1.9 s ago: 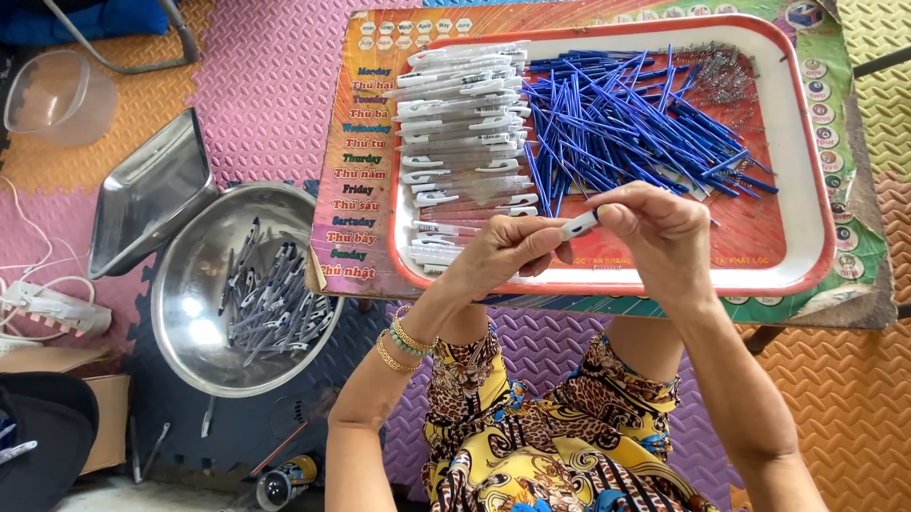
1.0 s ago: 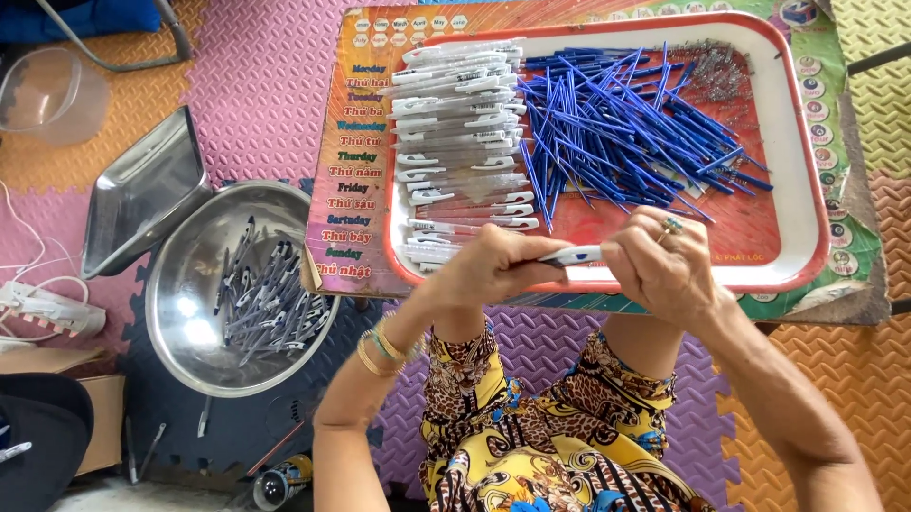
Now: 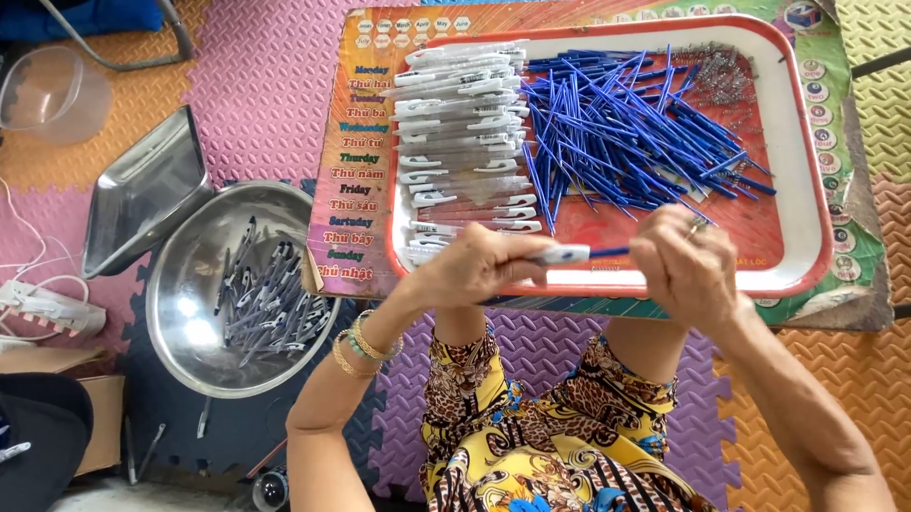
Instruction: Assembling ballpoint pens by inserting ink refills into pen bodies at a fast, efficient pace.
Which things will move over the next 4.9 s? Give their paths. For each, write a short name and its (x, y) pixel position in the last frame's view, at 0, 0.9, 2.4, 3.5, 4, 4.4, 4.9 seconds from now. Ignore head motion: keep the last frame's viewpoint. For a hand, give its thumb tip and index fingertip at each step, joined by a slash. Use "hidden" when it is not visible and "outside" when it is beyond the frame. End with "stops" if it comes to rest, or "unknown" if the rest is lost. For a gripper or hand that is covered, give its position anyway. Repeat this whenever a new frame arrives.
white and clear pen barrel: (545, 256) (554, 250) (538, 243) (544, 246) (544, 244) (552, 237) (568, 222)
short blue pen plunger: (609, 252) (612, 242) (604, 230) (600, 236) (607, 231) (594, 224) (596, 205)
left hand: (545, 273)/(555, 269) (548, 265)/(565, 238) (539, 263)/(548, 231) (542, 261)/(559, 232) (545, 263)/(560, 232) (549, 255)/(563, 224) (554, 226)/(576, 211)
right hand: (640, 237)/(645, 259) (629, 234)/(626, 239) (631, 232)/(633, 218) (614, 225)/(608, 225) (613, 247)/(614, 207) (612, 256)/(602, 215) (624, 229)/(615, 196)

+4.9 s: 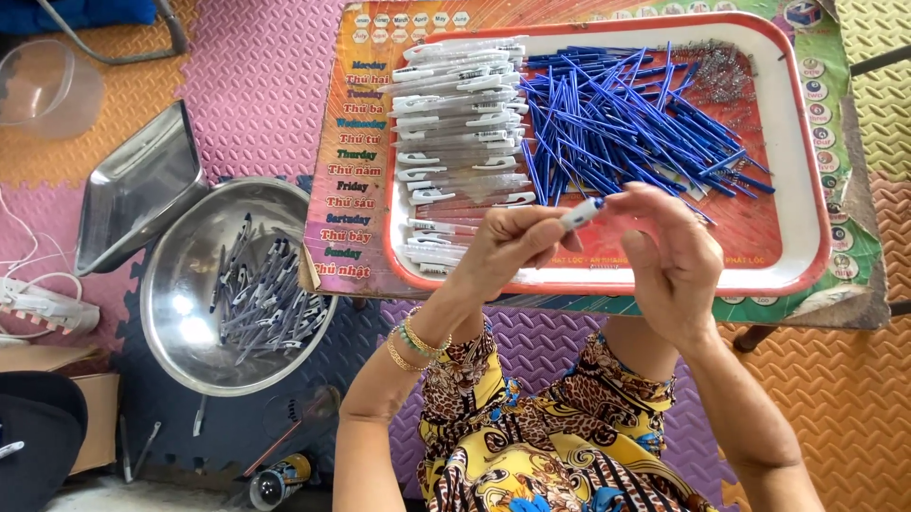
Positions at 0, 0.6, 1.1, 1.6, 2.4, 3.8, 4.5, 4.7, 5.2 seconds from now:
white and clear pen barrel: (569, 220) (601, 213) (632, 209) (610, 237) (567, 241) (525, 224) (539, 232) (543, 228) (552, 222)
short blue pen plunger: (598, 203) (619, 203) (645, 216) (675, 230) (640, 225) (595, 201) (607, 205) stops
left hand: (555, 225)/(577, 210) (614, 233)/(611, 216) (633, 230)/(650, 201) (595, 248)/(618, 217) (585, 255)/(600, 228) (547, 228)/(560, 200) (561, 242)/(566, 216) (560, 240)/(567, 215) (577, 235)/(579, 202)
right hand: (626, 228)/(617, 194) (616, 222)/(620, 187) (672, 193)/(677, 177) (711, 223)/(710, 256) (671, 224)/(660, 204) (612, 198)/(609, 170) (609, 212)/(608, 188) (604, 214)/(601, 192) (592, 228)/(588, 206)

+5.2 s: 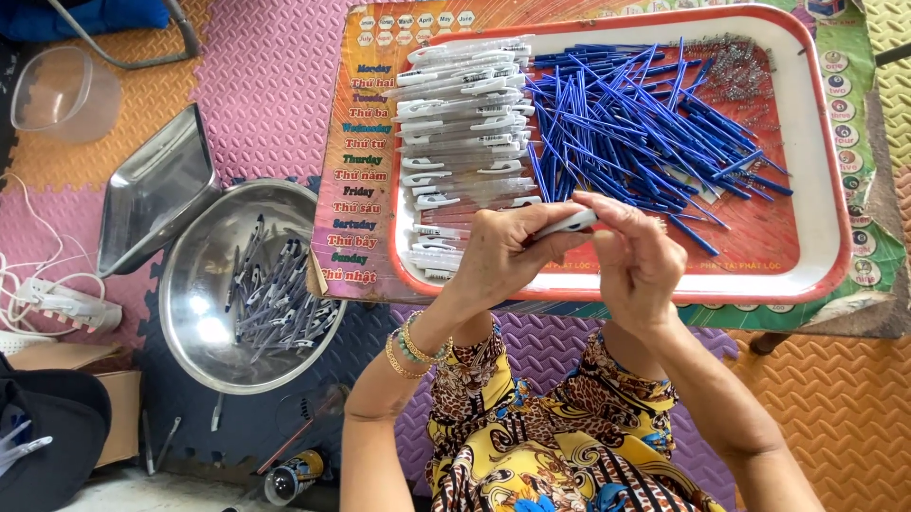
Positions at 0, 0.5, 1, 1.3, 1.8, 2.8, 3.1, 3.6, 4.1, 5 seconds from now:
white and clear pen barrel: (555, 226) (553, 225) (560, 224) (561, 237) (565, 241) (572, 245) (582, 248) (571, 253) (577, 253) (579, 243)
short blue pen plunger: (606, 210) (600, 209) (593, 209) (598, 215) (607, 224) hidden hidden (612, 238) (616, 235) (622, 229)
left hand: (581, 239)/(583, 206) (569, 240)/(575, 205) (555, 230)/(576, 203) (567, 250)/(581, 214) (569, 267)/(585, 228) (560, 247)/(588, 232) (583, 267)/(607, 235) (573, 276)/(592, 249) (579, 273)/(594, 247) (566, 268)/(587, 250)
right hand: (596, 233)/(593, 210) (594, 230)/(583, 204) (609, 228)/(599, 202) (599, 245)/(588, 218) (614, 220)/(606, 214) (605, 240)/(599, 219) (621, 238)/(619, 226) (617, 245)/(613, 233) (619, 238)/(616, 238) (666, 242)/(664, 205)

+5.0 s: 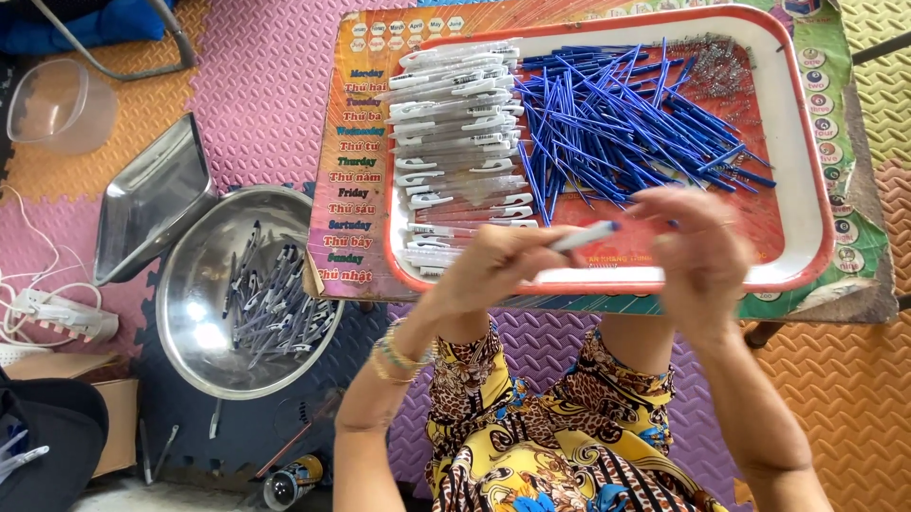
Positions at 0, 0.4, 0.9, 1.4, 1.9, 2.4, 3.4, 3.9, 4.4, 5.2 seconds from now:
white and clear pen barrel: (572, 240) (257, 252) hidden hidden hidden hidden hidden hidden hidden hidden
short blue pen plunger: (613, 226) (263, 223) hidden hidden hidden hidden hidden hidden hidden hidden
blue ink refill: hidden hidden hidden (806, 159) (879, 184) (879, 180) (776, 195) (700, 198) (624, 174) (636, 148)
white and clear pen barrel: hidden hidden hidden hidden hidden hidden hidden hidden (478, 193) (537, 184)
small metal spring: hidden hidden hidden hidden hidden hidden (703, 189) (638, 200) (570, 184) hidden
left hand: (560, 266)/(580, 247) (264, 263)/(252, 244) (523, 183)/(532, 165) (534, 158)/(539, 150) (744, 168)/(742, 157) (719, 168)/(730, 162) (689, 197)/(699, 159) (472, 185)/(478, 165) (490, 207)/(494, 184) (553, 202)/(558, 174)
right hand: (657, 238)/(654, 201) (618, 210)/(628, 191) (665, 223)/(669, 199) (756, 188)/(757, 178) (824, 198)/(843, 191) (832, 183)/(843, 183) (721, 200)/(736, 192) (652, 205)/(666, 194) (584, 190)/(589, 176) (588, 171)/(594, 155)

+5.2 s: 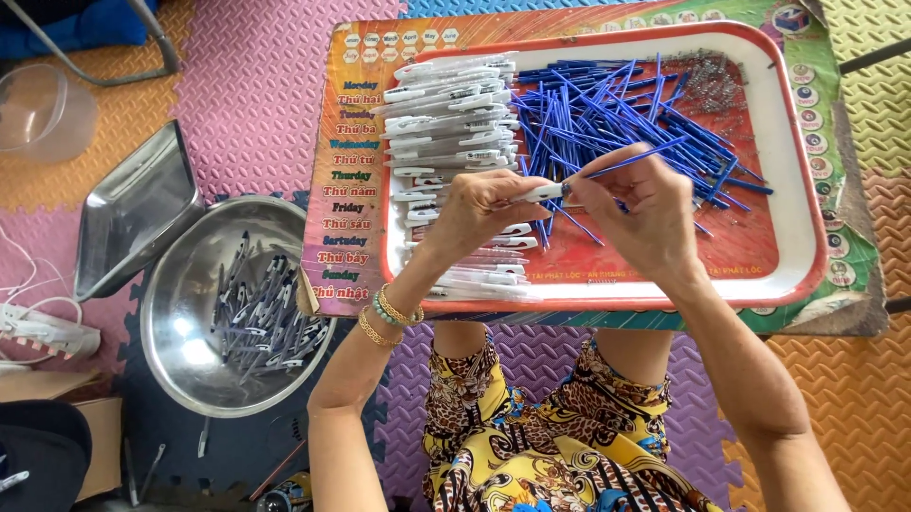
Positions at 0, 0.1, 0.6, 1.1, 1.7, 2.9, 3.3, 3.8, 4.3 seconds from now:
white and clear pen barrel: (530, 196) (540, 196) (573, 189) (592, 211) (590, 220) (551, 219) (551, 217) (555, 209) (552, 217)
short blue pen plunger: (660, 265) (660, 265) (657, 264) (617, 238) (671, 206) (610, 187) (606, 188) hidden hidden
left hand: (546, 214)/(550, 186) (557, 212)/(564, 185) (578, 213)/(591, 177) (609, 239)/(617, 210) (596, 239)/(613, 211) (554, 237)/(563, 201) (559, 231)/(567, 199) (560, 227)/(569, 192) (556, 235)/(564, 205)
right hand: (580, 185)/(585, 169) (572, 197)/(581, 180) (668, 274)/(672, 258) (626, 250)/(618, 232) (690, 200)/(665, 194) (612, 189)/(610, 162) (595, 196)/(589, 175) (588, 213)/(582, 182) (592, 206)/(580, 196)

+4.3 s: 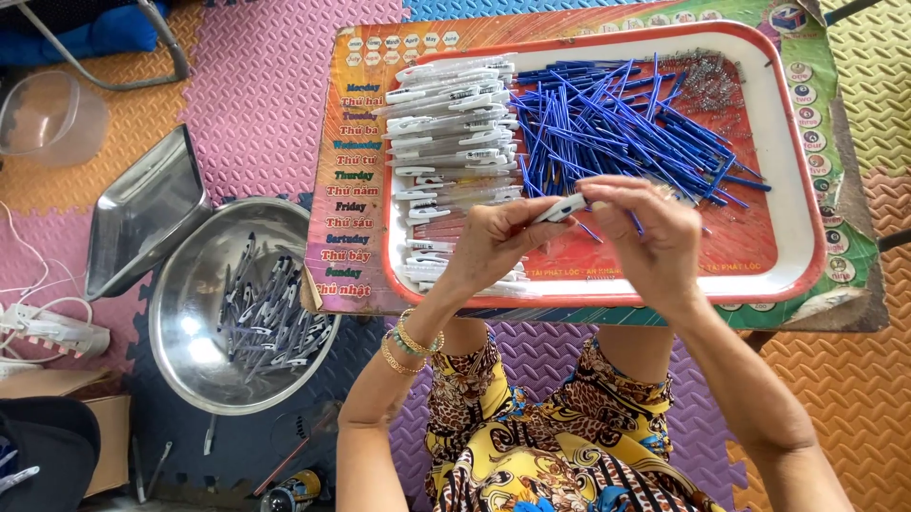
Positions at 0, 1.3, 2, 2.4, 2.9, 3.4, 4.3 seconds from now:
blue ink refill: hidden (726, 107) (664, 166) (742, 155) (750, 168) (747, 174) (717, 192)
small metal spring: hidden hidden (678, 179) (658, 181) (633, 182) (643, 178) (630, 205)
left hand: (557, 232)/(565, 202) (500, 190)/(508, 162) (674, 192)/(685, 162) (622, 185)/(630, 142) (615, 187)/(626, 154) (621, 196)/(636, 166) (611, 215)/(620, 204)
right hand: (592, 202)/(581, 192) (743, 135)/(757, 135) (676, 201)/(688, 177) (699, 182)/(712, 159) (688, 180)/(706, 170) (685, 180)/(703, 170) (651, 197)/(671, 191)

